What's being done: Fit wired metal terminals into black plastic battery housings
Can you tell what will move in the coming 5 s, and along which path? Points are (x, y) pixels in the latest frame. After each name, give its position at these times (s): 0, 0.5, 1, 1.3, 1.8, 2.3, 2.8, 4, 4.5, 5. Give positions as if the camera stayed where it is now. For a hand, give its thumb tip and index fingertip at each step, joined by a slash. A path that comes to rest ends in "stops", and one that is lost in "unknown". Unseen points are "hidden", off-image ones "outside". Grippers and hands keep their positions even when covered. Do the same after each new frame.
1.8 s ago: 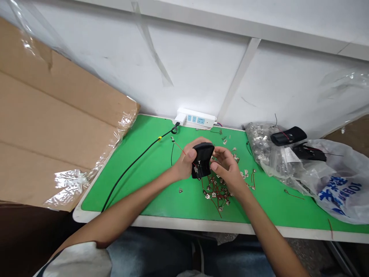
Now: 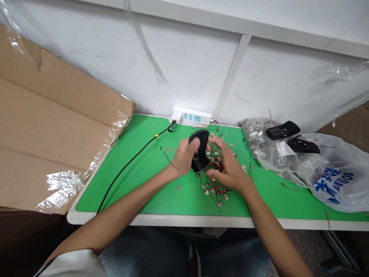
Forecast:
black plastic battery housing: (199, 150) (185, 138) (180, 145) (184, 141) (186, 146) (176, 139) (176, 155) (190, 169) stops
metal terminal with red wire: hidden hidden hidden hidden (198, 153) (201, 149) (212, 144) (195, 165) stops
left hand: (199, 139)/(211, 144) (200, 133)/(195, 125) (188, 128)/(187, 135) (187, 125)/(188, 129) (180, 136)/(184, 136) (162, 121)/(175, 130) (168, 127)/(184, 130) (190, 144)/(194, 146) (190, 145)/(193, 147) (187, 148)/(192, 147)
right hand: (205, 173)/(213, 138) (201, 178)/(198, 169) (202, 162)/(202, 162) (202, 159)/(201, 160) (199, 158)/(199, 158) (207, 152)/(201, 151) (215, 145)/(212, 143) (200, 168)/(195, 169) stops

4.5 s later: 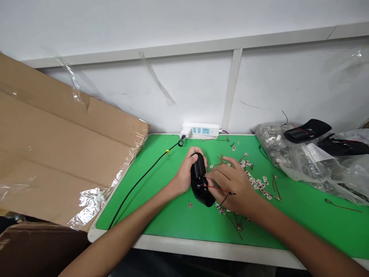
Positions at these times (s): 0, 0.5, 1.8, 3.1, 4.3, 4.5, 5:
black plastic battery housing: (201, 181) (199, 181) (200, 181) (198, 179) (195, 179) (199, 172) (212, 165)
left hand: (198, 155)/(202, 157) (194, 158)/(200, 157) (197, 159)/(200, 158) (190, 162)/(196, 157) (188, 186)/(191, 167) (192, 186)/(199, 155) (222, 189)/(210, 148)
right hand: (211, 181)/(207, 182) (210, 182)/(205, 182) (210, 180)/(203, 181) (204, 178)/(203, 177) (201, 183)/(202, 183) (206, 174)/(209, 173) (215, 166)/(215, 164)

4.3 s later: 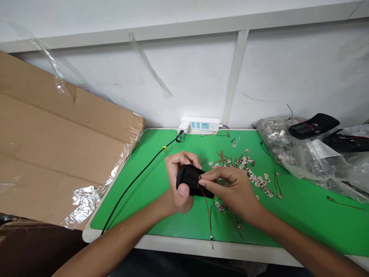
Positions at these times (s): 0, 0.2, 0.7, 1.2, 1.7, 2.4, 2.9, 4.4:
black plastic battery housing: (194, 181) (199, 172) (213, 164) (210, 163) (205, 175) (212, 180) (212, 180) (212, 177)
metal terminal with red wire: (201, 183) (206, 175) (207, 175) (209, 175) (211, 175) (216, 183) (215, 182) hidden
left hand: (186, 189)/(190, 167) (191, 190)/(198, 154) (223, 189)/(211, 146) (218, 183)/(219, 150) (204, 171)/(208, 153) (216, 182)/(219, 160) (218, 177)/(220, 159) (217, 181)/(219, 159)
right hand: (201, 183)/(201, 183) (206, 173)/(209, 172) (216, 164)/(215, 162) (218, 173)/(214, 176) (218, 173)/(212, 153) (215, 183)/(210, 165) (216, 179)/(214, 170) (217, 179)/(213, 166)

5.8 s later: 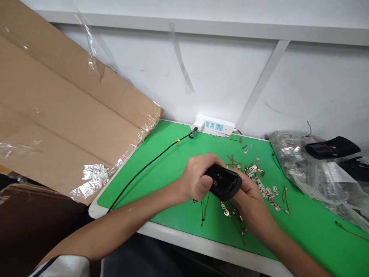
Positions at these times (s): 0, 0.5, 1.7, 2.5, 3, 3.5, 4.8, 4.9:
black plastic battery housing: (223, 182) (223, 181) (220, 184) (221, 186) (219, 182) (219, 178) (211, 158) (212, 161)
metal terminal with red wire: hidden hidden (224, 190) (223, 185) (222, 183) (221, 180) hidden hidden
left hand: (209, 185)/(226, 174) (208, 179)/(225, 173) (214, 151)/(231, 186) (217, 154)/(232, 188) unknown
right hand: (220, 183)/(221, 185) (220, 181)/(222, 189) (224, 183)/(220, 168) (221, 190)/(216, 170) (223, 186)/(217, 173) (220, 178)/(217, 174) (254, 162)/(251, 164) (257, 157)/(254, 158)

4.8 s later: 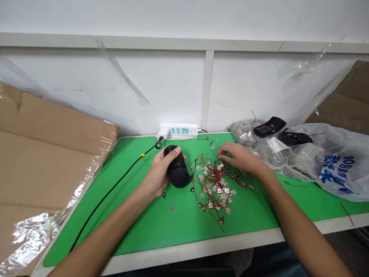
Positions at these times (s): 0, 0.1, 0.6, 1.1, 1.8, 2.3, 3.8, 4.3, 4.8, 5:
black plastic battery housing: (177, 166) (179, 168) (186, 183) (190, 187) (192, 191) (194, 192) (194, 199) (194, 200) (192, 193) (183, 174)
small metal contact plate: hidden hidden (201, 160) (201, 158) (193, 165) (193, 166) (200, 169) (200, 170) hidden hidden
left hand: (182, 148)/(180, 151) (182, 148)/(183, 152) (191, 156)/(194, 164) (193, 161)/(197, 167) (193, 161)/(200, 166) (195, 162)/(201, 168) (200, 170)/(202, 168) (202, 172)/(202, 169) (194, 161)/(197, 161) (176, 150)/(183, 149)
right hand: (221, 156)/(219, 159) (221, 152)/(219, 153) (204, 161)/(202, 160) (203, 161)/(201, 154) (199, 168)/(194, 168) (198, 169)/(193, 171) (204, 176)/(208, 181) (203, 177)/(208, 183) (198, 173)/(201, 174) (186, 194)/(192, 163)

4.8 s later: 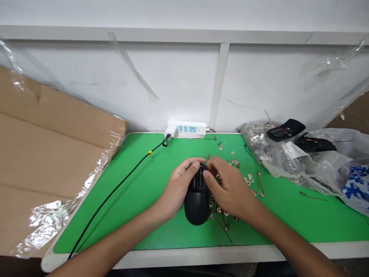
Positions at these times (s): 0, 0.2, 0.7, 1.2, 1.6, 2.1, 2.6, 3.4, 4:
black plastic battery housing: (198, 195) (190, 174) (221, 168) (220, 157) (211, 146) (213, 146) (210, 146) (208, 148) (206, 154)
left hand: (201, 162)/(204, 162) (183, 149)/(190, 148) (197, 161)/(200, 164) (206, 172)/(208, 176) (204, 171)/(205, 163) (206, 175)/(206, 164) (205, 173)/(208, 166) (207, 170)/(209, 164) (196, 164)/(196, 160)
right hand: (205, 175)/(209, 176) (192, 196)/(199, 164) (235, 174)/(227, 153) (246, 149)/(244, 136) (213, 176)/(209, 175) (213, 177)/(211, 174) (212, 176)/(211, 178) (210, 170)/(208, 176) (215, 162)/(223, 180)

